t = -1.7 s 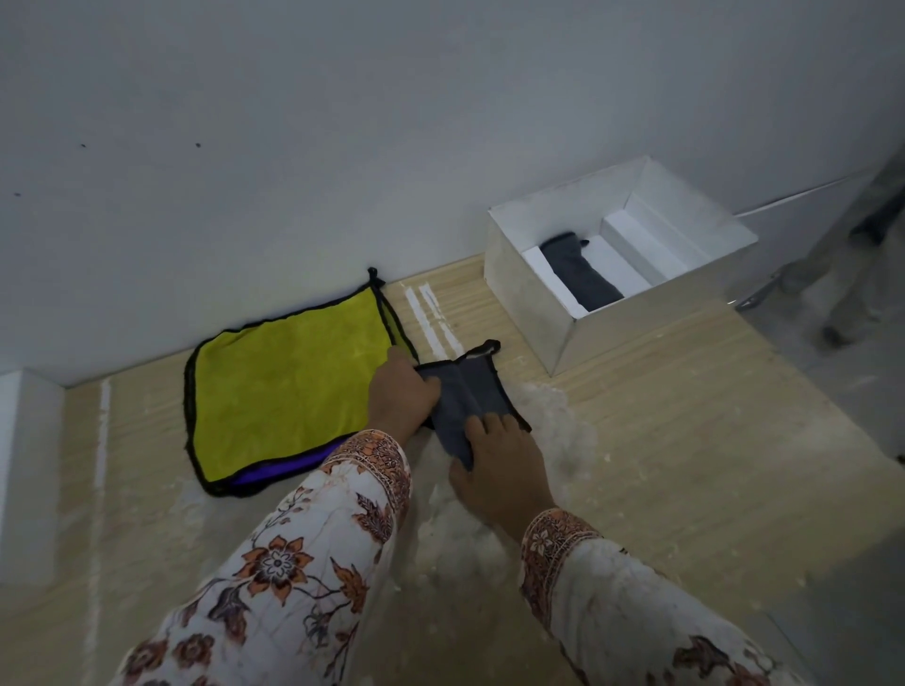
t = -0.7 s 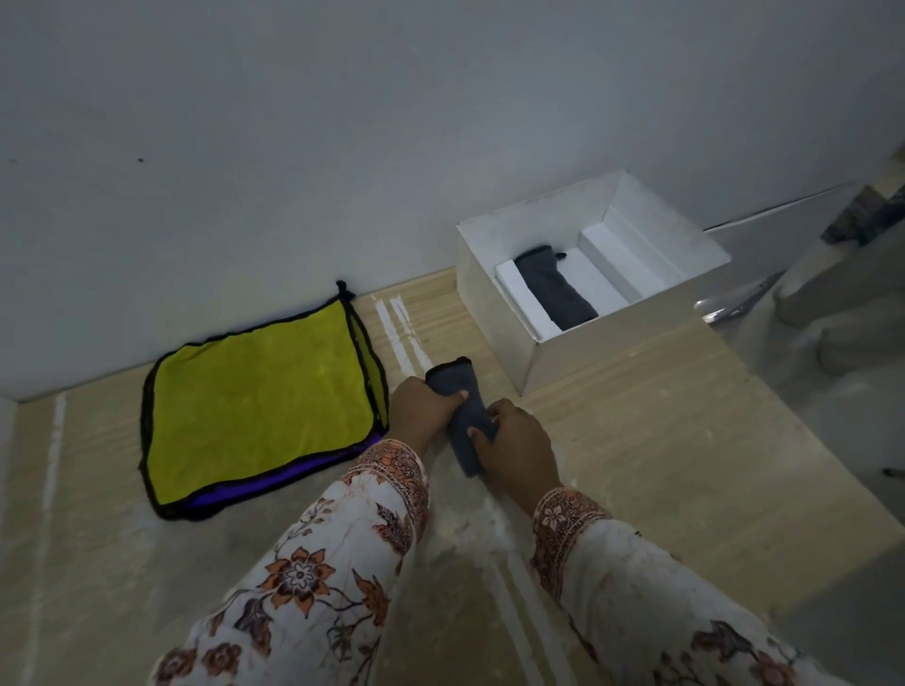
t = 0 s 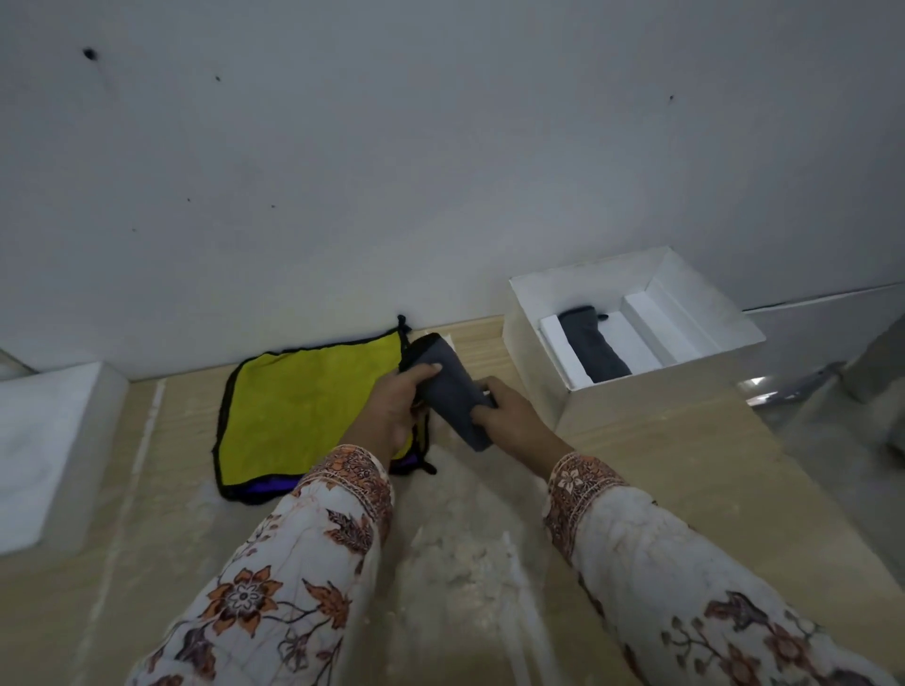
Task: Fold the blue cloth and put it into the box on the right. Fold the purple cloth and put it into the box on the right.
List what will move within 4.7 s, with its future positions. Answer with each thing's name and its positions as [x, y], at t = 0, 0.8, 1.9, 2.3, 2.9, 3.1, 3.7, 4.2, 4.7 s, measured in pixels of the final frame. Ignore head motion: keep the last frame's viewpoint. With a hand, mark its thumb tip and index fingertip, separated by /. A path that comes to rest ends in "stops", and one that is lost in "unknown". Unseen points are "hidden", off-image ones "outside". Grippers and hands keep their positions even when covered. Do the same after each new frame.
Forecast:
folded dark gray cloth: [452, 392] [602, 294] [630, 330] [632, 335] [634, 332] [632, 332] [633, 331] [623, 334] [623, 334]
left hand: [440, 367]/[436, 366] [555, 252]/[531, 254] [595, 310]/[584, 292] [585, 323]/[583, 306] [591, 370]/[593, 330] [596, 369]/[594, 329] [593, 344]/[594, 330] [503, 277]/[510, 265] [357, 406]/[356, 399]
right hand: [475, 413]/[469, 402] [614, 294]/[600, 284] [642, 323]/[639, 324] [636, 314]/[624, 306] [642, 333]/[630, 318] [646, 345]/[634, 330] [634, 335]/[628, 334] [555, 251]/[546, 251] [416, 417]/[428, 420]

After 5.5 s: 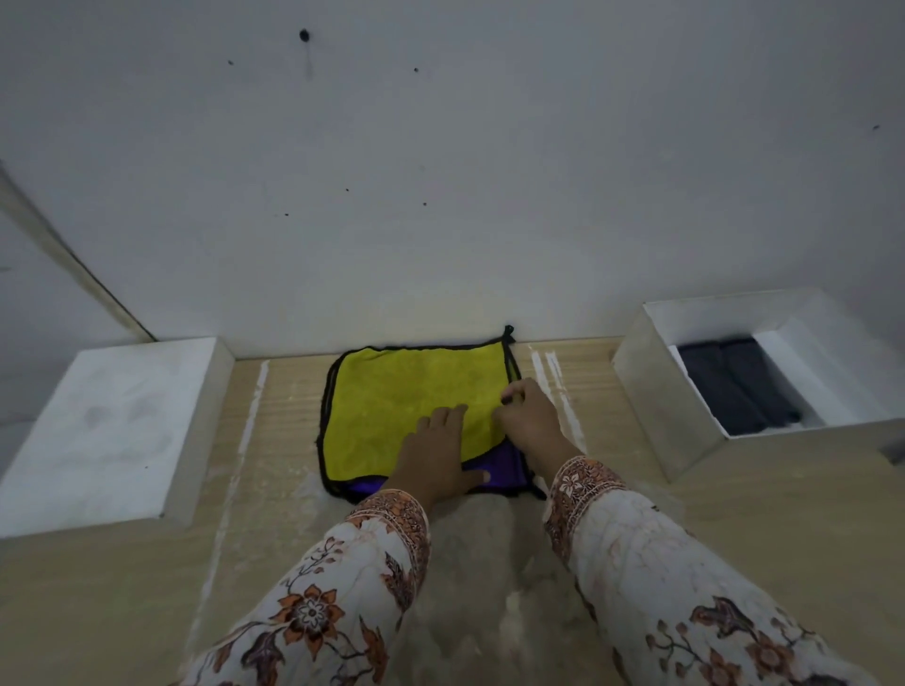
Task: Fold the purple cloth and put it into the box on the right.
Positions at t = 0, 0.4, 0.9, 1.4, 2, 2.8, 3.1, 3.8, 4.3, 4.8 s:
yellow cloth with dark gray back: [416, 406] [383, 403] [432, 357] [517, 323] [548, 340] [552, 461] [552, 454] [544, 435] stops
left hand: [488, 472]/[464, 403] [428, 395]/[430, 403] [428, 294]/[413, 317] [435, 220]/[449, 245] [490, 230]/[494, 238] [507, 489]/[497, 498] [500, 443]/[493, 437] [493, 373]/[492, 377] [502, 406]/[495, 397] [487, 466]/[486, 460]
right hand: [496, 413]/[499, 399] [481, 409]/[460, 380] [467, 359]/[469, 369] [608, 237]/[617, 258] [656, 256]/[653, 256] [625, 500]/[654, 496] [641, 451]/[621, 446] [627, 398]/[617, 391] [595, 434]/[597, 426] [611, 488]/[600, 468]

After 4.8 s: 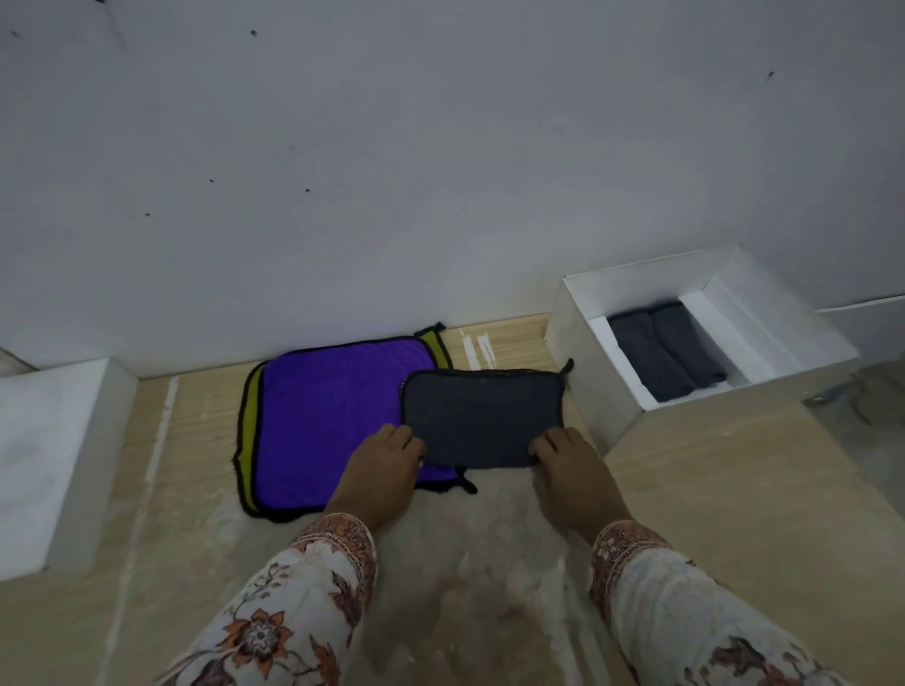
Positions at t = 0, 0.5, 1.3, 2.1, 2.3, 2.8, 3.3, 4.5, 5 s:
yellow cloth with dark gray back: [482, 417] [485, 481] [486, 495] [475, 492] [486, 492] [493, 486] [508, 485] [516, 482] [518, 484]
left hand: [415, 465]/[414, 459] [423, 525]/[414, 522] [419, 441]/[417, 441] [412, 439]/[411, 430] [415, 443]/[408, 431] [408, 441]/[400, 434] [444, 432]/[439, 425] [452, 437]/[431, 437] [467, 427]/[452, 411]
right hand: [544, 472]/[532, 453] [552, 516]/[556, 504] [545, 432]/[541, 432] [507, 437]/[512, 432] [464, 469]/[466, 462] [402, 570]/[389, 535] [467, 522]/[460, 521] [444, 529]/[464, 500] [489, 526]/[498, 519]

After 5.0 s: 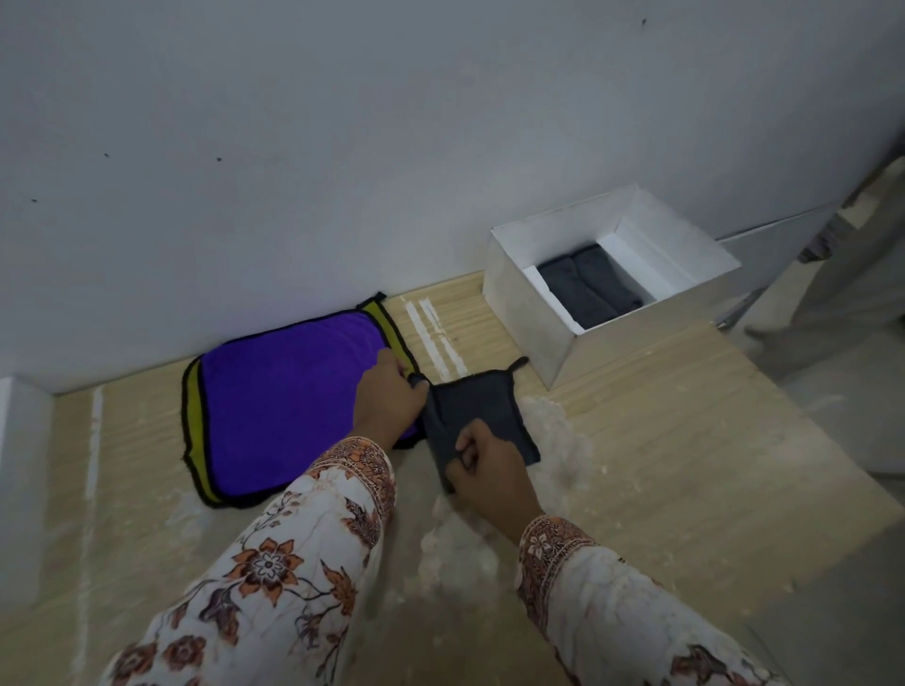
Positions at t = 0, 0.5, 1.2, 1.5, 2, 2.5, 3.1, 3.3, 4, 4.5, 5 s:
yellow cloth with dark gray back: [477, 421] [481, 421] [473, 417] [484, 419] [488, 420] [475, 420] [511, 312] [560, 272] [616, 297] [619, 321] [624, 319]
left hand: [422, 380]/[405, 368] [445, 403]/[449, 376] [431, 396]/[417, 392] [472, 369]/[449, 364] [474, 398]/[444, 375] [448, 404]/[448, 375] [500, 340]/[493, 317] [556, 287]/[536, 274] [600, 298]/[582, 296] [603, 326]/[581, 317] [606, 324]/[594, 314]
right hand: [455, 463]/[463, 455] [497, 451]/[501, 446] [463, 461]/[471, 448] [506, 432]/[516, 423] [494, 433]/[512, 419] [481, 439]/[487, 415] [552, 319]/[534, 290] [602, 280]/[591, 253] [648, 289]/[626, 278] [650, 313]/[631, 305] [647, 306]/[641, 305]

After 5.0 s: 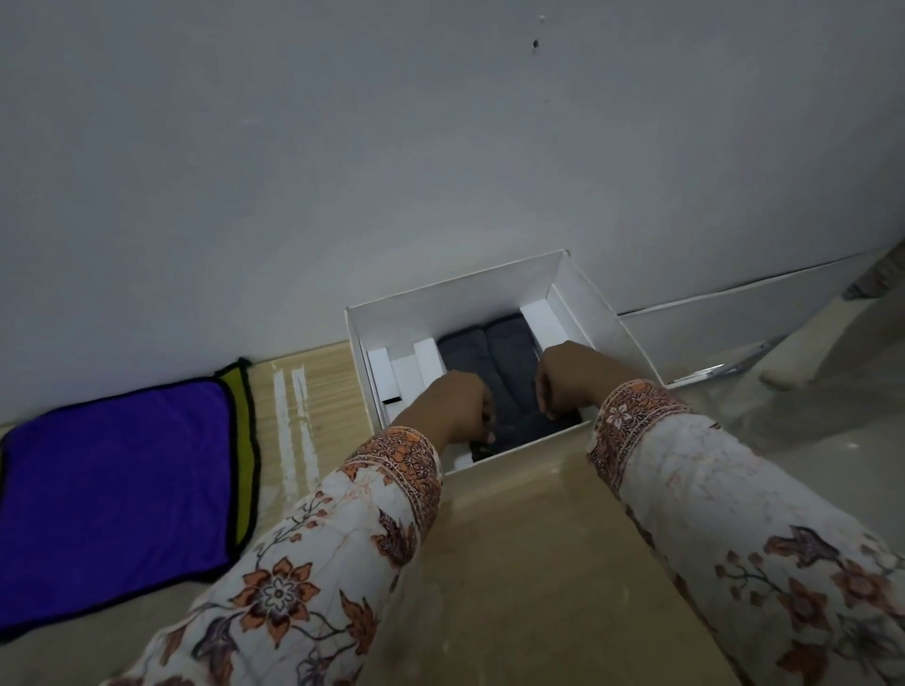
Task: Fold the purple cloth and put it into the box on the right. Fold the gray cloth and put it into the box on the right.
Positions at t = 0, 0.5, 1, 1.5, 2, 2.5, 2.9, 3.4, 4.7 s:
purple cloth with gray back: [113, 498] [113, 498] [113, 498] [113, 498] [113, 498] [113, 498] [103, 498] [24, 500] [133, 419]
left hand: [491, 438]/[484, 419] [488, 433]/[503, 435] [490, 446]/[500, 448] [454, 399]/[486, 396] [228, 364]/[247, 350] [112, 573]/[126, 533] [125, 605]/[134, 538] [32, 498]/[50, 487] outside
right hand: [556, 414]/[547, 412] [535, 416]/[515, 430] [543, 431]/[543, 416] [530, 377]/[526, 379] [309, 357]/[296, 356] [165, 534]/[194, 514] [196, 532]/[183, 544] [77, 505]/[64, 476] [136, 340]/[138, 324]

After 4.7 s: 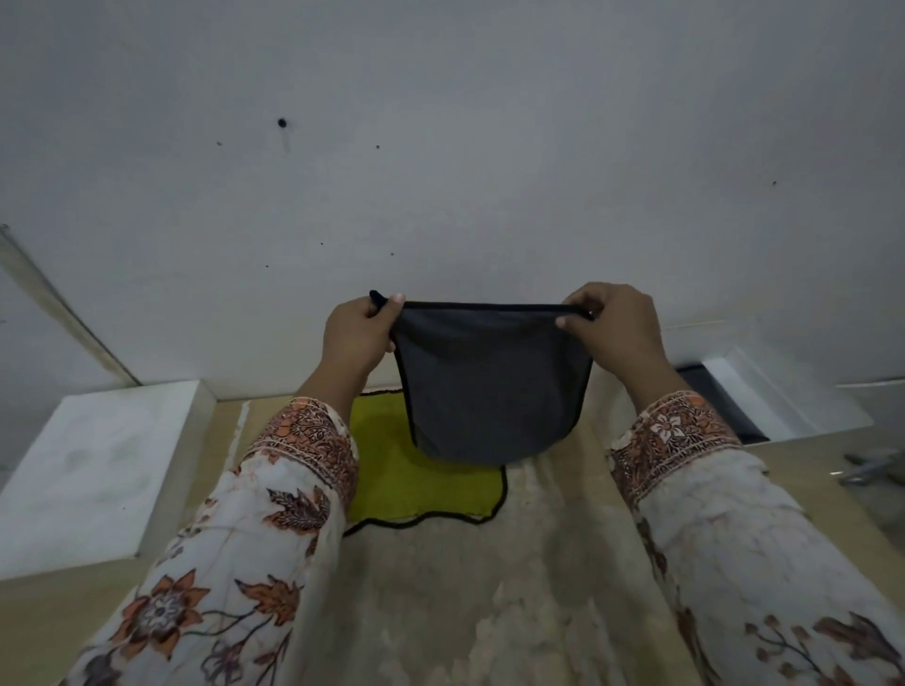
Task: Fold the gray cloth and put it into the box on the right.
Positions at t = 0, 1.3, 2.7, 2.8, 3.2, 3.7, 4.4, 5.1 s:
purple cloth with gray back: [491, 379] [489, 486] [486, 459] [482, 446] [469, 429] [459, 484] [455, 477] [463, 481]
left hand: [399, 287]/[399, 319] [438, 493]/[424, 495] [444, 416]/[436, 413] [438, 405]/[429, 403] [423, 420]/[413, 414] [402, 440]/[399, 423] [513, 512]/[509, 484] [547, 541]/[532, 509]
right hand: [559, 318]/[561, 309] [549, 574]/[543, 567] [524, 416]/[530, 415] [525, 403]/[535, 402] [530, 393]/[536, 392] [522, 463]/[530, 463] [530, 448]/[541, 456] [539, 446]/[557, 472]

